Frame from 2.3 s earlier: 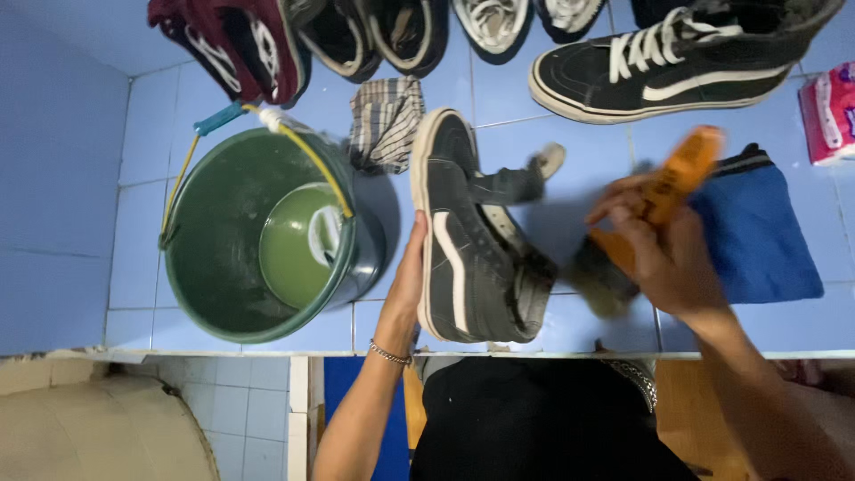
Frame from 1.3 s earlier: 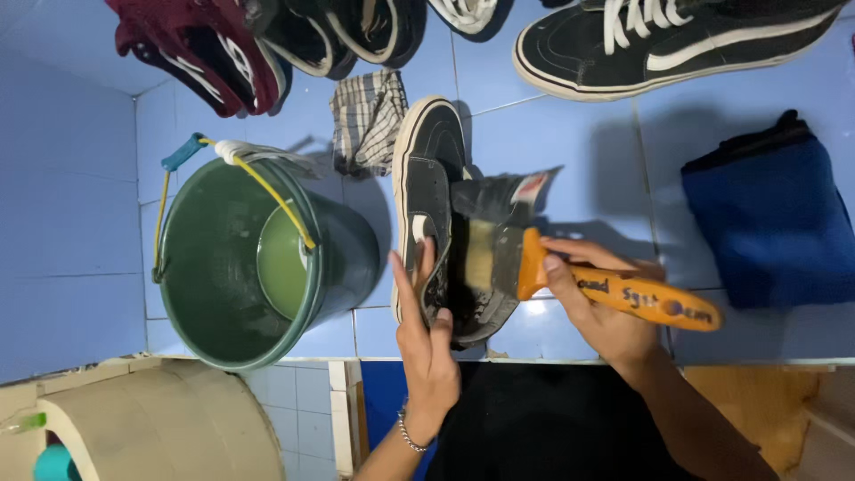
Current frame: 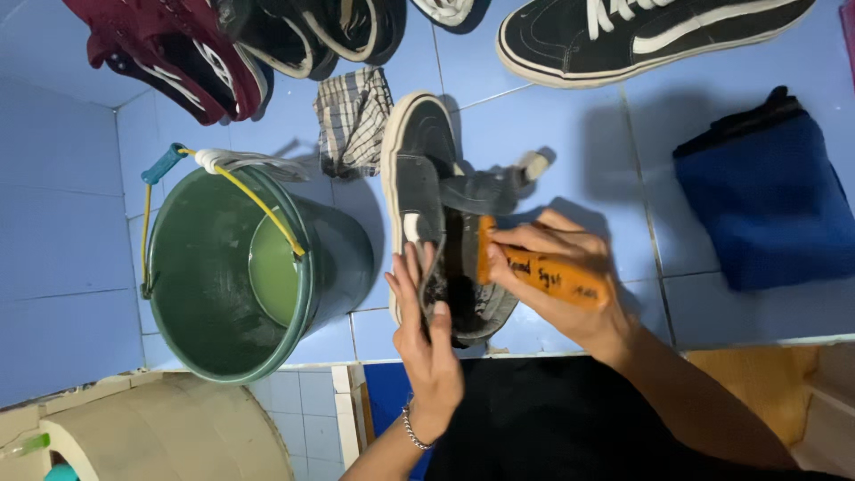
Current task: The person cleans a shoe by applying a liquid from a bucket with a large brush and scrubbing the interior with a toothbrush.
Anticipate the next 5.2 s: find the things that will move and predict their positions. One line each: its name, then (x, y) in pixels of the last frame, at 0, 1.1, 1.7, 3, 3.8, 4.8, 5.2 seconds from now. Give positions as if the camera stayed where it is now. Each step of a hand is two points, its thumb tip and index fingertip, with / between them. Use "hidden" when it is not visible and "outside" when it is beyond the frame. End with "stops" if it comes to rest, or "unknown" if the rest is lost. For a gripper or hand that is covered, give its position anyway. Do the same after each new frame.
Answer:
unlaced black high-top sneaker: (430, 220) (434, 219) (432, 216) (447, 212) stops
large orange-handled paintbrush: (524, 265) (517, 261) (522, 266) (620, 256) (626, 259) (572, 265) (609, 255)
left hand: (438, 309)/(395, 261) (443, 307)/(399, 259) (442, 307)/(400, 258) (478, 306)/(454, 257) (495, 308)/(473, 262) (484, 306)/(464, 260) (497, 306)/(480, 264)
right hand: (492, 255)/(491, 244) (481, 270)/(487, 273) (482, 283)/(481, 276) (561, 220)/(569, 236) (598, 241)/(602, 226) (516, 251)/(520, 241) (562, 249)/(559, 230)

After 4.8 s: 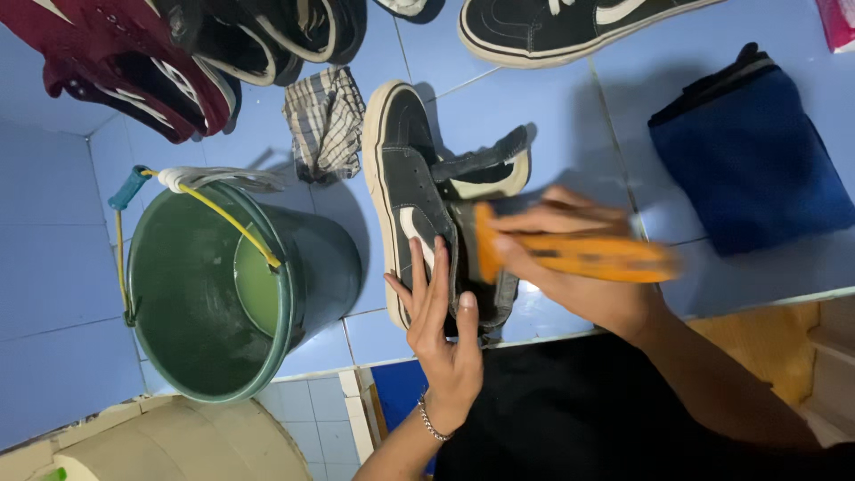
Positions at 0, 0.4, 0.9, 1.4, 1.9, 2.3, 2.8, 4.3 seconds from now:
large orange-handled paintbrush: (550, 250) (586, 236) (548, 266) (578, 263) (638, 239) (634, 226) (589, 263) (572, 256)
left hand: (467, 299)/(443, 255) (481, 297)/(459, 257) (462, 298)/(441, 256) (480, 297)/(460, 258) (493, 295)/(475, 260) (500, 297)/(484, 261) (494, 296)/(478, 261) (465, 300)/(454, 269)
right hand: (493, 241)/(496, 230) (539, 234)/(534, 215) (494, 271)/(499, 262) (532, 272)/(531, 266) (591, 242)/(601, 250) (591, 223)/(603, 228) (536, 277)/(535, 272) (532, 259)/(529, 252)

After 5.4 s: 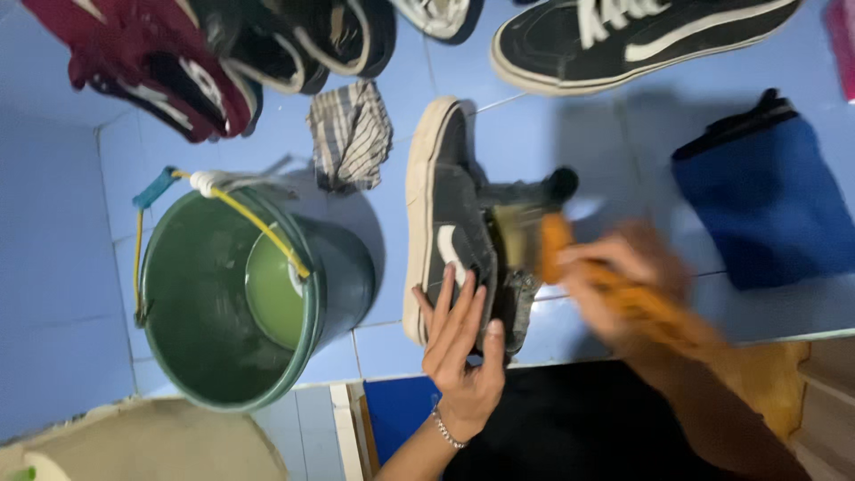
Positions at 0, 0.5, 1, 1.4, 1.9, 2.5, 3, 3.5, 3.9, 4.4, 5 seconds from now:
unlaced black high-top sneaker: (458, 227) (449, 225) (447, 226) (434, 227) (434, 229) (431, 227) (430, 228) (441, 229) (440, 229) (430, 232) (446, 230)
large orange-handled paintbrush: (601, 278) (621, 323) (689, 303) (651, 344) (623, 341) (593, 299) (539, 250) (573, 287) (565, 291) (521, 283) (584, 301)
left hand: (493, 327)/(487, 296) (487, 324)/(476, 295) (483, 322)/(472, 296) (464, 321)/(453, 293) (462, 324)/(455, 294) (457, 323)/(448, 292) (452, 327)/(443, 292) (470, 329)/(464, 296) (477, 328)/(470, 297) (460, 329)/(454, 295) (480, 332)/(473, 299)
right hand: (570, 276)/(568, 265) (582, 327)/(591, 307) (652, 273)/(672, 285) (604, 326)/(640, 348) (585, 352)/(581, 335) (539, 283)/(549, 284) (499, 246)/(514, 251) (526, 264)/(543, 274) (517, 266)/(537, 278) (485, 268)/(507, 268) (542, 289)/(560, 296)

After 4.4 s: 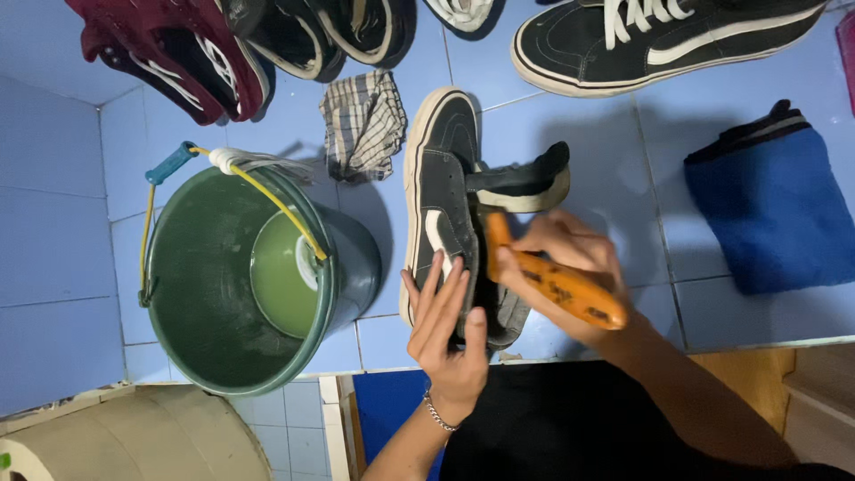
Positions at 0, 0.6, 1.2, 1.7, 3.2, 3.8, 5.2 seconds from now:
unlaced black high-top sneaker: (454, 216) (469, 216) (465, 217) (468, 217) (506, 245) (501, 244) (503, 217)
large orange-handled paintbrush: (541, 273) (604, 293) (609, 322) (667, 302) (611, 235) (628, 201) (607, 255)
left hand: (480, 315)/(474, 282) (498, 319)/(492, 286) (502, 317)/(493, 285) (498, 318)/(489, 284) (458, 325)/(464, 306) (466, 328)/(424, 248) (449, 249)/(447, 216)
right hand: (506, 256)/(528, 258) (561, 280)/(580, 287) (567, 303)/(580, 307) (631, 285)/(634, 306) (585, 257)/(616, 282) (599, 230)/(537, 217) (576, 253)/(566, 248)

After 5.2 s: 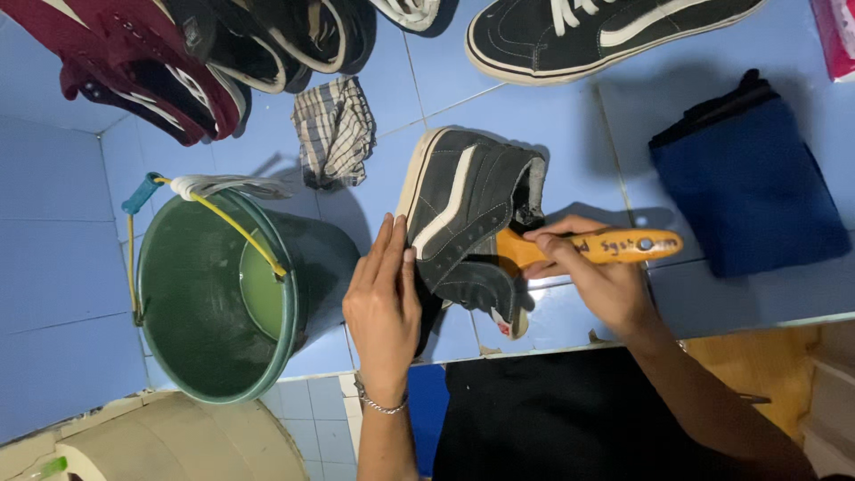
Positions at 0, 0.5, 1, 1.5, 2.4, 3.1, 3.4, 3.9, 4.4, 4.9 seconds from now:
unlaced black high-top sneaker: (461, 220) (465, 220) (458, 223) (448, 230) (458, 227) (443, 232) (429, 242) (424, 243) (430, 239) (436, 236)
large orange-handled paintbrush: (574, 249) (595, 257) (599, 242) (612, 230) (653, 210) (649, 209) (609, 234) (670, 232) (646, 229) (584, 217)
left hand: (410, 256)/(407, 223) (424, 261)/(413, 224) (415, 272)/(407, 229) (411, 279)/(406, 243) (470, 299)/(518, 248) (485, 314)/(483, 297) (474, 344)/(488, 328) (450, 351)/(472, 353) (465, 337)/(467, 354) (472, 344)/(476, 349)
right hand: (543, 249)/(535, 244) (528, 241)/(535, 232) (578, 231)/(576, 233) (588, 227)/(592, 231) (642, 190)/(655, 203) (638, 194)/(651, 207) (588, 218)/(598, 232) (659, 209)/(673, 227) (633, 216)/(642, 228) (575, 204)/(590, 219)

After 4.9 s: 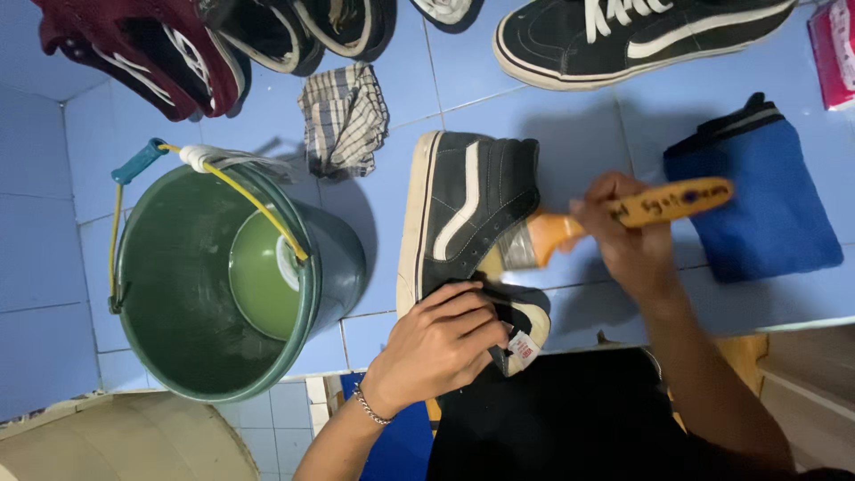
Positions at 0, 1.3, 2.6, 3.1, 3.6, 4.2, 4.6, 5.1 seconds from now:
large orange-handled paintbrush: (601, 220) (633, 225) (591, 211) (585, 217) (684, 237) (696, 196) (683, 180) (652, 188)
right hand: (593, 207)/(607, 223) (628, 213)/(635, 212) (557, 197)/(568, 202) (560, 205)/(574, 222) (677, 242)/(687, 244) (696, 192)/(698, 204) (680, 185)/(683, 188) (678, 178)/(682, 187)

